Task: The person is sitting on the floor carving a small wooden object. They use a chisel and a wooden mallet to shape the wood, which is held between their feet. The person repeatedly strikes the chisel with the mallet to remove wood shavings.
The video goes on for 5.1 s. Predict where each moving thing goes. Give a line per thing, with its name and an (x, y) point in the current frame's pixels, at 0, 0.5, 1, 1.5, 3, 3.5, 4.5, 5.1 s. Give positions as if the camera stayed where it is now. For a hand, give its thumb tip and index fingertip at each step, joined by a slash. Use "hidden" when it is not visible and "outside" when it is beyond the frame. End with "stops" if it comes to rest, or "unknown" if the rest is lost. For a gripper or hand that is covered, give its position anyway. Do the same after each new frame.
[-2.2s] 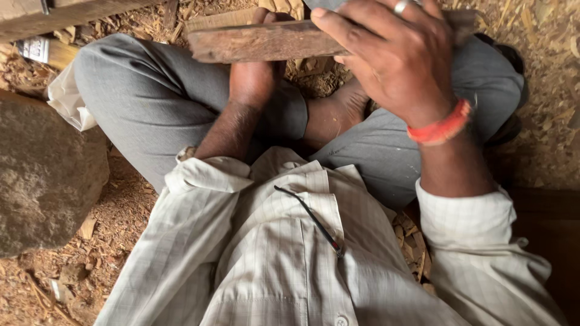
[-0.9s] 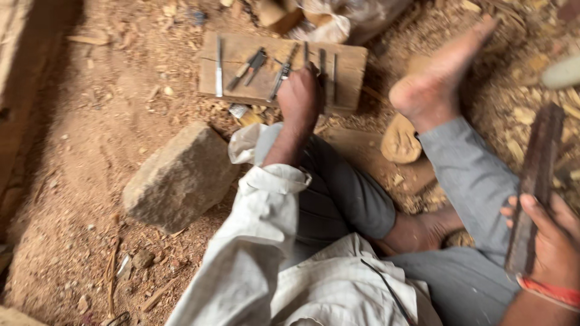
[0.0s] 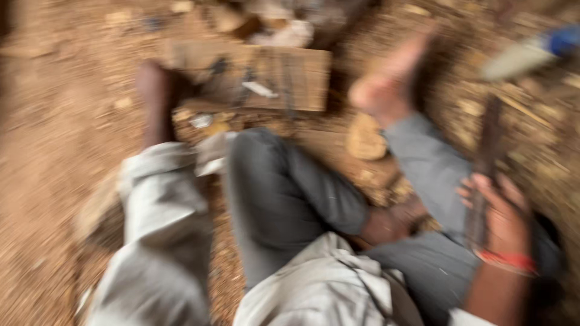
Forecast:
dark wooden mallet block: (485, 172) (493, 171) (421, 209) (389, 215) (374, 207) (358, 220) (433, 174) (476, 168)
wide silver chisel: (177, 38) (179, 16) (382, 156) (379, 158) (385, 159) (391, 163) hidden hidden
long dark narrow chisel: (246, 80) (246, 80) (246, 80) (246, 80) (246, 80) (246, 80) (246, 80) (238, 64)
left hand: (197, 85)/(165, 78) (182, 57)/(177, 48) (372, 182)/(378, 175) (369, 179)/(376, 175) (372, 172)/(382, 168) (380, 191)/(387, 184) (324, 125)/(328, 100) (231, 73)/(221, 79)
right hand: (482, 179)/(478, 175) (485, 181)/(483, 174) (446, 211)/(456, 191) (414, 206)/(407, 192) (399, 218)/(411, 185) (384, 227)/(398, 201) (410, 205)/(431, 208) (459, 182)/(463, 172)

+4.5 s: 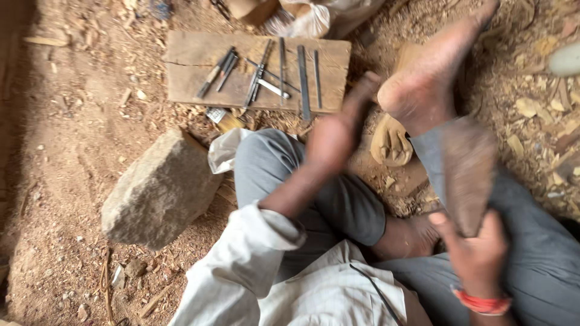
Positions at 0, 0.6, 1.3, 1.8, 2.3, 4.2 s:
dark wooden mallet block: (469, 186) (521, 182) (527, 177) (519, 183) (434, 147) (421, 135)
long dark narrow chisel: (257, 76) (252, 57) (246, 32) (358, 130) (354, 135) hidden
left hand: (347, 123)/(354, 96) (248, 63)/(237, 69) (233, 48)/(234, 52) (373, 123)/(368, 119) (374, 136)/(371, 134) (392, 126)/(381, 126)
right hand: (438, 218)/(462, 222) (498, 197)/(503, 185) (501, 191)/(505, 180) (490, 194)/(499, 192) (432, 185)/(451, 140) (476, 163)/(479, 158)

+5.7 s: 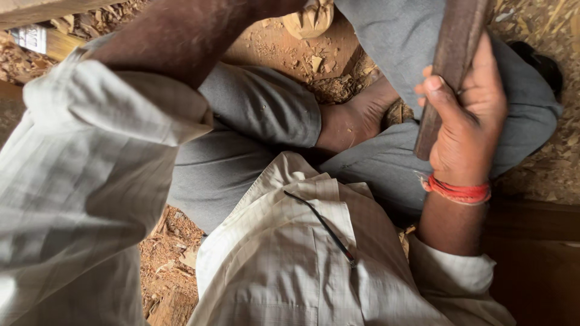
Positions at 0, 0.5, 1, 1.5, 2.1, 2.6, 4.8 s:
dark wooden mallet block: (451, 68) (437, 65) (418, 46) (394, 34) (378, 36) (380, 36) (306, 26)
right hand: (427, 75)/(471, 27) (402, 82)/(442, 43) (381, 71)/(455, 10) (379, 65)/(449, 6) (369, 70)/(421, 9) (381, 87)/(426, 22) (379, 61)/(388, 7)

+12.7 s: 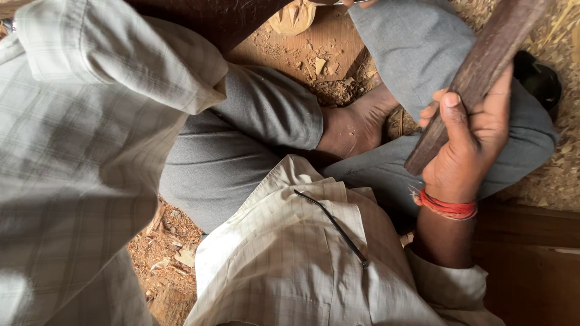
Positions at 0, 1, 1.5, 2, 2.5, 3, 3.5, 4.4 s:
dark wooden mallet block: (478, 77) (470, 67) (462, 42) (449, 42) (492, 65) (476, 59) (467, 62) (453, 61)
right hand: (448, 93)/(498, 57) (426, 77)/(519, 31) (423, 67)/(518, 6) (428, 83)/(494, 6) (474, 84)/(486, 47) (451, 91)/(462, 61) (448, 97)/(458, 60) (433, 88)/(445, 53)

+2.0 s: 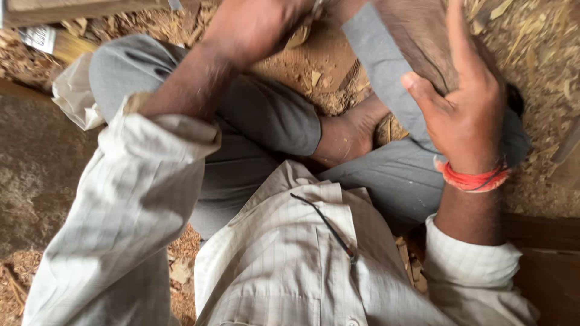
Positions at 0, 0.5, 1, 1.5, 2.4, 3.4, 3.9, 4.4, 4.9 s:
dark wooden mallet block: (424, 41) (470, 68) (455, 63) (447, 66) (436, 66) (427, 62) (431, 61) (442, 62) (344, 128)
right hand: (410, 78)/(457, 9) (454, 85)/(463, 54) (435, 91)/(443, 66) (432, 97)/(440, 66) (419, 89)/(428, 60) (411, 90)/(421, 53) (412, 88)/(421, 51) (405, 100)/(456, 56) (372, 131)/(383, 115)

